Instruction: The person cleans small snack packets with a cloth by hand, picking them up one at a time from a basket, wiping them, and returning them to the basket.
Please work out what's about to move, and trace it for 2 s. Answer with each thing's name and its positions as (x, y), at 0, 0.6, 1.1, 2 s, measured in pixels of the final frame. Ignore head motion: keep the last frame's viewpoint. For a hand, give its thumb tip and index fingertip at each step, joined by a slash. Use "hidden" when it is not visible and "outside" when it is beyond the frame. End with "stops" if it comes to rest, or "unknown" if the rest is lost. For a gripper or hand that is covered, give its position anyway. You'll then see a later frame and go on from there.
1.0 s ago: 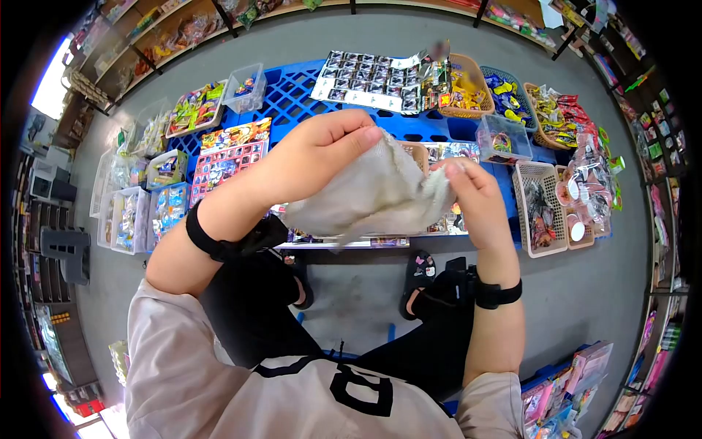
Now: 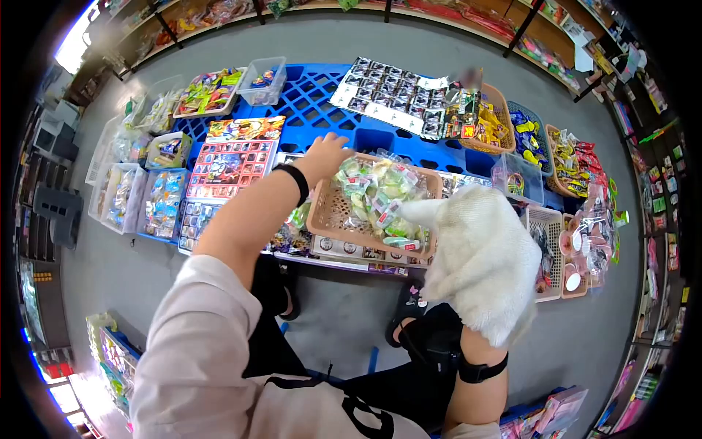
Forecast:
white cleaning cloth: (480, 258) (453, 239) (397, 206) (375, 184)
small green snack packet: hidden (333, 143) (362, 171) (341, 191)
left hand: (340, 158)/(350, 149) (333, 147)/(329, 143) (357, 182)/(374, 167) (340, 185)/(343, 192)
right hand: (469, 225)/(463, 208) (437, 215)/(442, 190) (370, 191)/(389, 165) (334, 186)/(341, 166)

